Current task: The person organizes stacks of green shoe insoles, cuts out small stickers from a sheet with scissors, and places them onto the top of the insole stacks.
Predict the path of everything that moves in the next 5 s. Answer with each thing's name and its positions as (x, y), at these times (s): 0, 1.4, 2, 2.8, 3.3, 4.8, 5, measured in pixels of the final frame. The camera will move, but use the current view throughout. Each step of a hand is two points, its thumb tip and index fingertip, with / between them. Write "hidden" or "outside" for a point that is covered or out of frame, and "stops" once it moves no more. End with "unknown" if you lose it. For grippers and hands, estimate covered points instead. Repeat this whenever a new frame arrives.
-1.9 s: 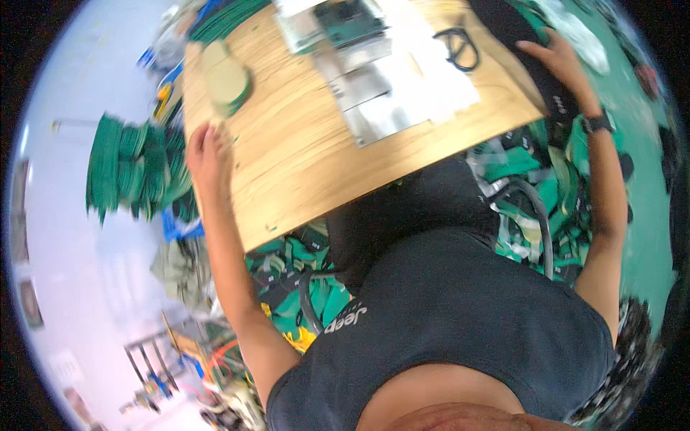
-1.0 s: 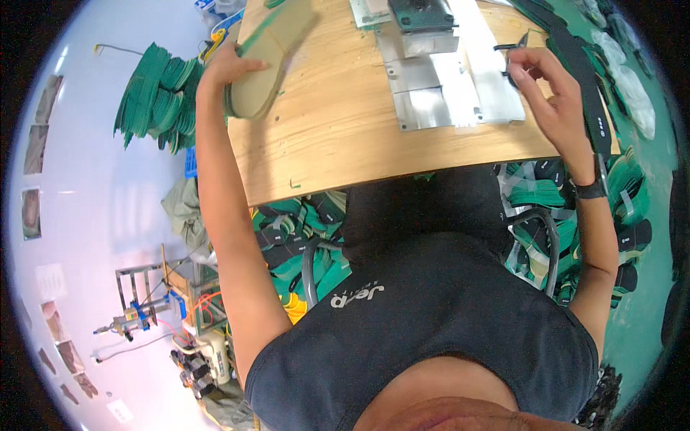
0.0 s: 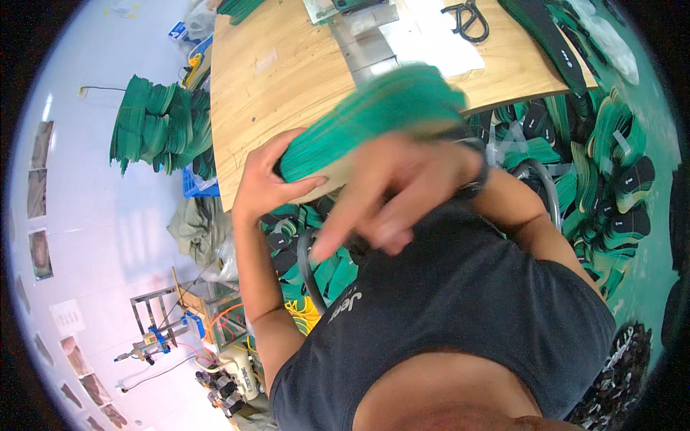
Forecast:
stack of green and black insoles: (372, 124) (323, 137) (309, 138) (292, 120) (290, 114) stops
stack of white sticker strips: (444, 38) (444, 38) (454, 32) (443, 24) stops
left hand: (320, 178)/(304, 132) (270, 153)/(258, 118) (260, 155)/(243, 122) (272, 155)/(244, 106) (262, 140)/(248, 97) (258, 148)/(236, 125) (261, 146)/(238, 126)
right hand: (381, 244)/(324, 248) (438, 44)/(432, 30) (456, 49)/(436, 21) (312, 139)/(292, 102) (344, 101)/(322, 74) (349, 92)/(330, 54) (350, 89)/(327, 53)

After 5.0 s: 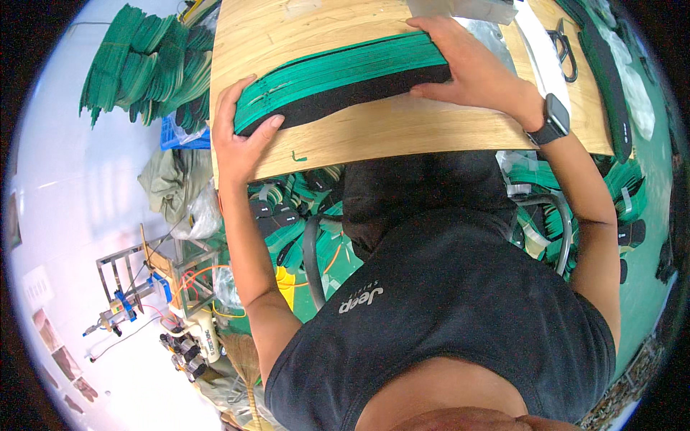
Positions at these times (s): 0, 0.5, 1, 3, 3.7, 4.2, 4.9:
stack of green and black insoles: (341, 82) (406, 55) (417, 57) (409, 43) (401, 39) (402, 40) (417, 37)
left hand: (282, 116)/(255, 83) (303, 37)/(282, 9) (325, 38)/(313, 25) (328, 68)/(309, 14) (335, 61)/(307, 2) (329, 61)/(303, 6) (560, 145)/(569, 133)
right hand: (419, 77)/(411, 25) (510, 67)/(517, 34) (502, 56)/(511, 36) (492, 66)/(503, 19) (498, 54)/(499, 30) (502, 53)/(501, 28) (640, 201)/(607, 87)

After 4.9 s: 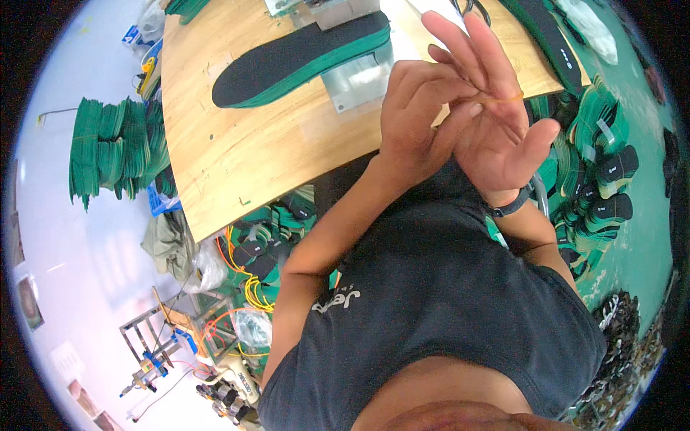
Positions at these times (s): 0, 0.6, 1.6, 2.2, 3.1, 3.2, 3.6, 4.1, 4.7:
black scissors: (477, 10) (477, 10) (477, 10) (469, 2) (448, 74) (461, 73) (504, 114) (424, 151) (414, 152)
clear sheet of printed stickers: (411, 78) (411, 78) (363, 161) (371, 141) (403, 151) (401, 145) (357, 131) (344, 144) (349, 150)
thin yellow rubber band: (498, 99) (482, 105) hidden hidden hidden hidden hidden hidden (468, 157)
left hand: (468, 103)/(467, 85) (438, 176)/(451, 171) (336, 128)/(336, 122) (360, 107)/(369, 108) (412, 117)/(409, 111) (405, 118)/(409, 118) (349, 106)/(358, 107) (342, 117)/(349, 116) (358, 130)/(358, 131)
right hand: (565, 120)/(475, 11) (432, 104)/(421, 65) (435, 41)/(431, 45) outside (423, 60)/(430, 26) (444, 41)/(448, 16) (513, 156)/(496, 87) (442, 202)/(411, 137) (438, 199)/(406, 148)

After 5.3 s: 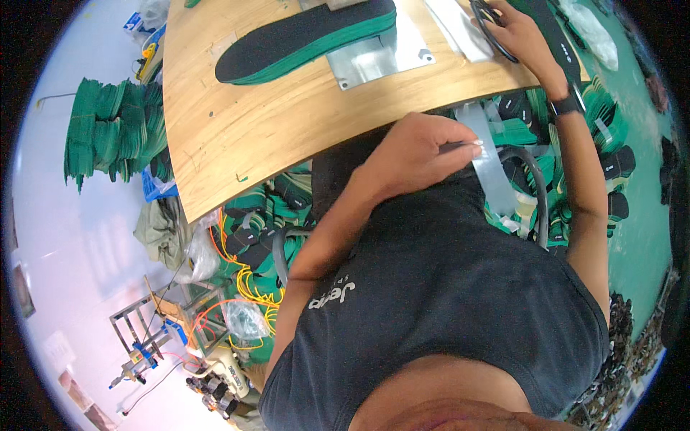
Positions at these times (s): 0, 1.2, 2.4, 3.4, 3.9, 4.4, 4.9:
black scissors: (488, 24) (484, 7) stops
clear sheet of printed stickers: (466, 145) (379, 91) (376, 32) (374, 32) (434, 16) (375, 29) (375, 32)
left hand: (462, 144)/(465, 139) (363, 87)/(371, 89) (331, 49)/(312, 13) (324, 43)/(313, 18) (292, 34)/(289, 39) (275, 36)/(267, 50) (300, 34)/(297, 22)
right hand: (489, 18)/(493, 6) (394, 96)/(401, 108) (386, 24)/(389, 38) (386, 26)/(393, 44) (443, 24)/(435, 37) (387, 28)/(391, 44) (387, 26)/(393, 45)

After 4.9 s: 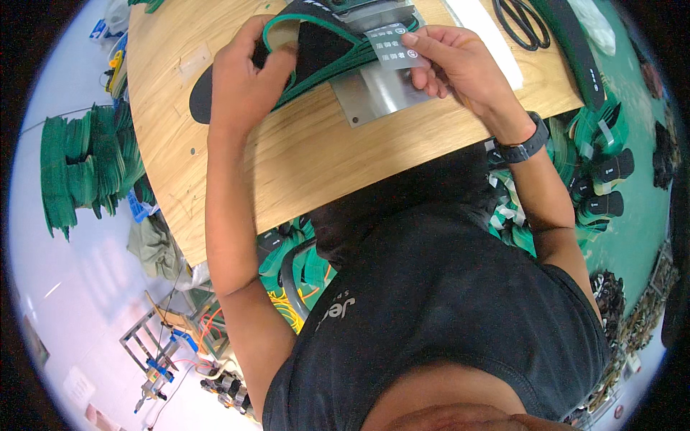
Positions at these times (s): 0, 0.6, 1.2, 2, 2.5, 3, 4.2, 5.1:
clear sheet of printed stickers: (390, 43) (389, 39) (389, 32) (386, 31) (453, 16) (385, 27) (452, 9) (384, 26)
left hand: (293, 47)/(286, 29) (313, 54)/(296, 24) (245, 35)/(252, 34) (331, 61)/(306, 33) (315, 56)/(288, 51) (245, 40)/(246, 35) (297, 52)/(282, 46) (247, 46)/(243, 35)
right hand: (408, 38)/(413, 61) (421, 40)/(414, 54) (411, 37)/(422, 61) (405, 33)/(408, 55) (460, 28)/(448, 37) (408, 36)/(415, 56) (462, 20)/(452, 37) (403, 31)/(415, 52)

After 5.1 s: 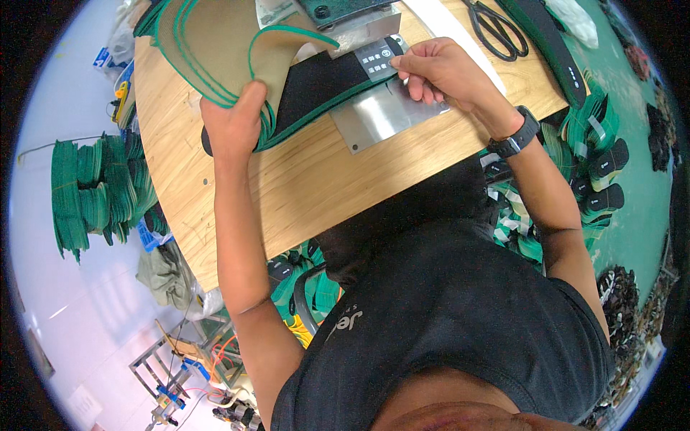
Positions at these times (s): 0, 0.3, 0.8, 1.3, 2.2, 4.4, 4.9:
clear sheet of printed stickers: (375, 57) (374, 57) (374, 59) (370, 59) (370, 58) (461, 33) (366, 58)
left hand: (254, 82)/(249, 71) (255, 82)/(250, 70) (251, 80)/(245, 68) (244, 81)/(237, 65) (244, 79)/(237, 66) (292, 85)/(279, 75) (239, 76)/(235, 67)
right hand: (392, 60)/(405, 79) (391, 61)/(409, 78) (400, 50)/(413, 76) (412, 85)/(384, 64) (432, 112)/(421, 70) (508, 35)/(501, 22) (390, 78)/(381, 66)

